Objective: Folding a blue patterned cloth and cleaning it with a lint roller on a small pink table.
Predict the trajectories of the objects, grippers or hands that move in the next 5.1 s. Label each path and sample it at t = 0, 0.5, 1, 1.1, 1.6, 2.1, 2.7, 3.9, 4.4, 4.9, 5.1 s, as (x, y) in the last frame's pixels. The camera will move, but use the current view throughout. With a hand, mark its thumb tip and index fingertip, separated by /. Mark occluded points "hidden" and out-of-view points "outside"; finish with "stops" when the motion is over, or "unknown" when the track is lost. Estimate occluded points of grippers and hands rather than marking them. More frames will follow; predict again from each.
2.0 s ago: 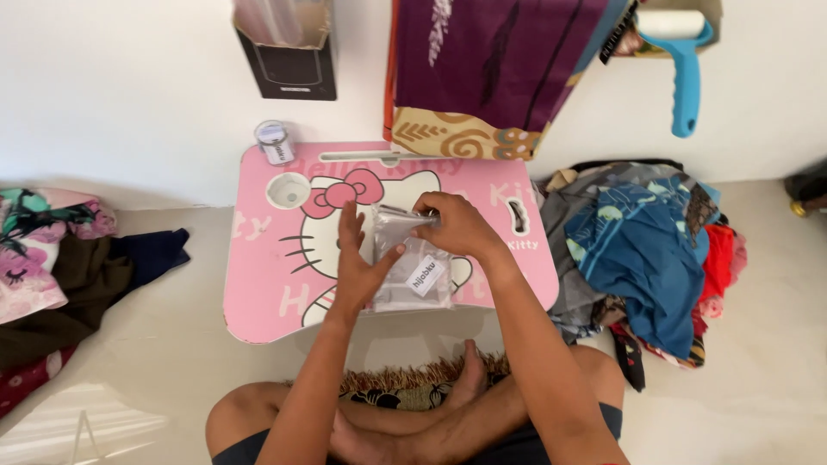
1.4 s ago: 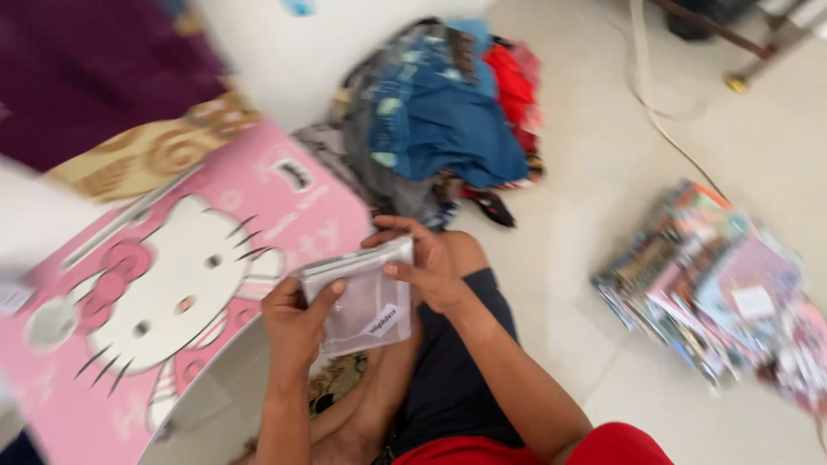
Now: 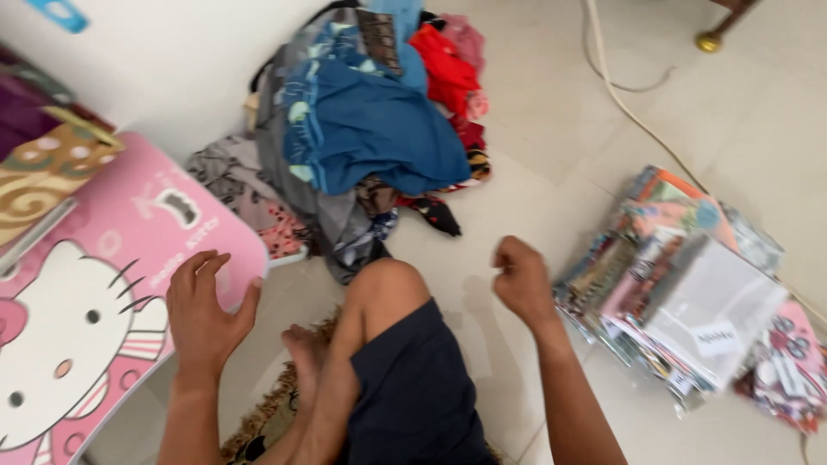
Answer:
blue patterned cloth: (368, 123) (373, 118) (358, 353) (321, 372) (228, 375) (219, 447) (229, 391) (149, 431) (144, 462) (240, 403) (252, 421)
left hand: (258, 283)/(231, 257) (259, 301)/(196, 265) (258, 409)/(252, 391) (196, 439)/(180, 443) outside outside outside outside outside outside outside
right hand: (509, 271)/(498, 264) (338, 196)/(337, 192) outside (282, 452)/(303, 444) (190, 370)/(176, 340) outside (105, 418)/(123, 412) (262, 343)/(224, 326) (329, 343)/(342, 338) outside outside

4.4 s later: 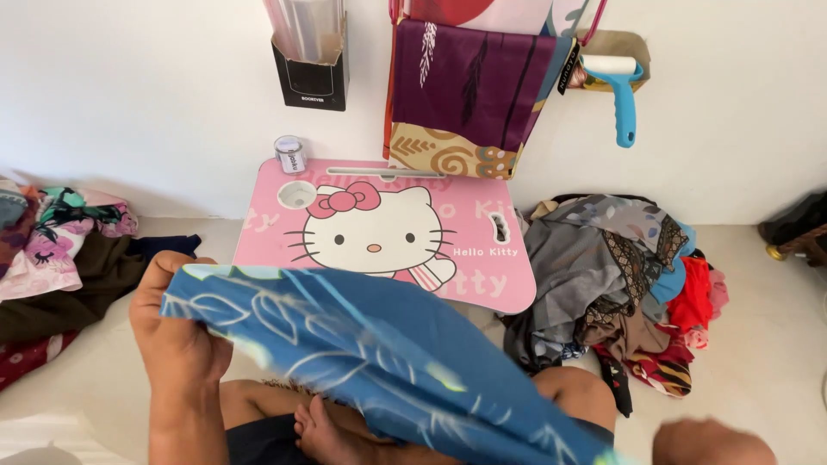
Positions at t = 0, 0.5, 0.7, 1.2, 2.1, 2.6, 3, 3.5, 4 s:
blue patterned cloth: (381, 355) (446, 382) (444, 400) (456, 359) (468, 347) (467, 352) (465, 330) (470, 328) (457, 359)
left hand: (211, 279)/(201, 277) (380, 346)/(383, 321) (430, 377)/(437, 354) (395, 329)/(397, 321) (475, 366)/(460, 311) (439, 333)/(438, 324) (475, 349)/(446, 303) (455, 345)/(464, 345) (413, 322)/(412, 301)
right hand: (598, 402)/(615, 407) (522, 377)/(520, 353) (448, 397)/(448, 362) (547, 309)/(553, 292) (506, 305)/(507, 286) (536, 305)/(528, 290) (516, 306)/(514, 304) (540, 307)/(536, 308) (516, 341)/(543, 347)

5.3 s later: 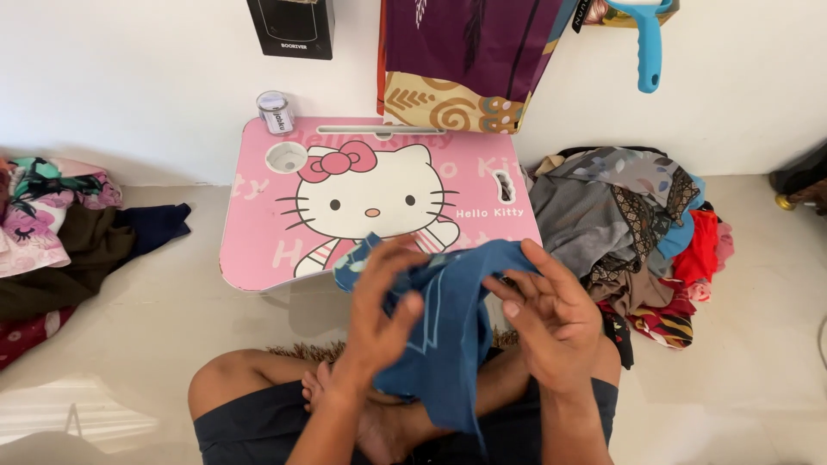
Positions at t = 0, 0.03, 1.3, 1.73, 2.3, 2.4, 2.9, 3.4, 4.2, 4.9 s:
blue patterned cloth: (446, 316) (448, 316) (436, 331) (432, 338) (431, 339) (428, 333) (424, 325) (434, 339) (453, 328) (457, 334)
left hand: (430, 298)/(429, 256) (442, 319)/(439, 266) (417, 303)/(439, 275) (428, 288)/(449, 258) (428, 289)/(436, 249) (433, 292)/(432, 262) (392, 253)/(394, 248) (439, 279)/(426, 275) (440, 286)/(446, 276) (456, 292)/(456, 281)
right hand: (508, 308)/(527, 249) (502, 305)/(526, 246) (464, 295)/(460, 291) (445, 311)/(450, 264) (442, 305)/(442, 307) (445, 301)/(444, 305) (474, 306)/(467, 297) (453, 303)/(459, 298) (461, 276)/(468, 277) (458, 286)/(456, 263)

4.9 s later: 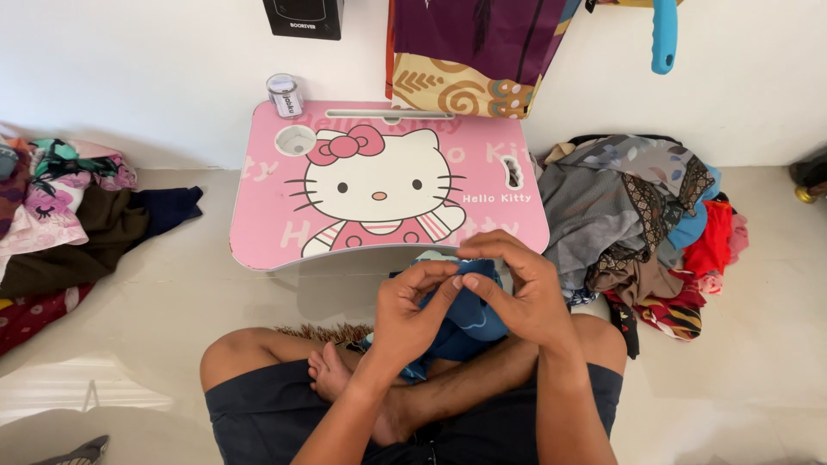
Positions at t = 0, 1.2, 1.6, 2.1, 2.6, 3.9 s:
blue patterned cloth: (463, 320) (510, 261) (530, 252) (558, 254) (565, 254) (502, 290)
left hand: (462, 278)/(462, 268) (461, 291)/(454, 284) (437, 287)/(432, 280) (463, 305)/(454, 289) (456, 296)/(447, 289) (446, 278)/(450, 274)
right hand: (464, 272)/(463, 249) (631, 119)/(652, 121) (677, 95)/(701, 98) (728, 82)/(750, 83) (750, 113)/(762, 107) (558, 212)/(571, 175)

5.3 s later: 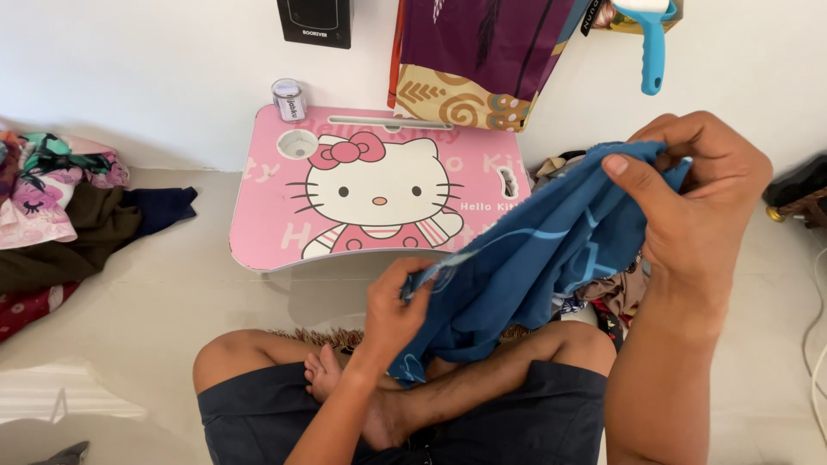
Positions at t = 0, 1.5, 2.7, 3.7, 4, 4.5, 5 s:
blue patterned cloth: (530, 265) (432, 314) (473, 283) (412, 310) (422, 312) (420, 299) (415, 301)
left hand: (429, 282)/(431, 262) (429, 294)/(418, 299) (273, 270)/(275, 260) (389, 283)/(394, 272) (398, 292)/(403, 266) (374, 259)/(376, 262) (320, 250)/(322, 257)
right hand: (604, 164)/(638, 156) (459, 293)/(484, 295) (622, 218)/(625, 217) (426, 295)/(424, 258) (419, 285)/(432, 284) (460, 267)/(458, 235) (491, 275)/(506, 242)

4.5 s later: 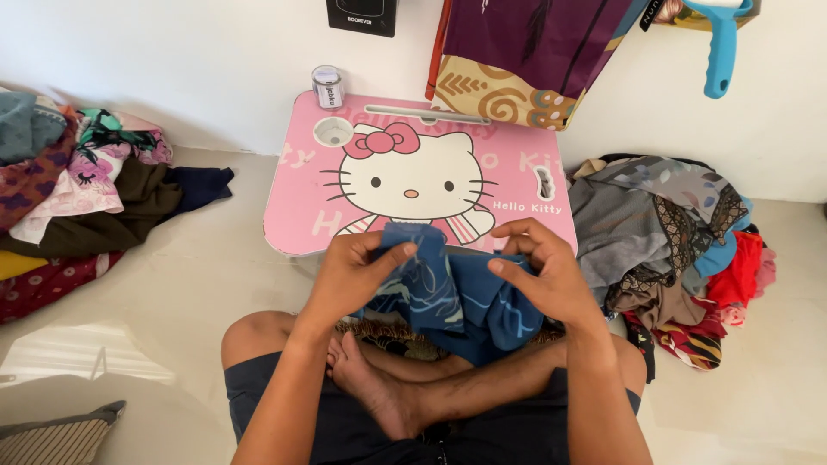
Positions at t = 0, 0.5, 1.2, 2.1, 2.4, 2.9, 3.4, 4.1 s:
left hand: (409, 250)/(411, 253) (355, 237)/(356, 243) (366, 219)/(353, 266) (472, 285)/(467, 320) (463, 265)/(475, 283) (446, 271)/(465, 294) (445, 279)/(456, 276) (454, 269)/(462, 302)
right hand: (495, 266)/(496, 233) (525, 277)/(542, 245) (573, 285)/(581, 249) (496, 303)/(517, 275) (474, 281)/(498, 254) (461, 291)/(480, 268) (476, 284)/(484, 280) (492, 272)/(493, 271)

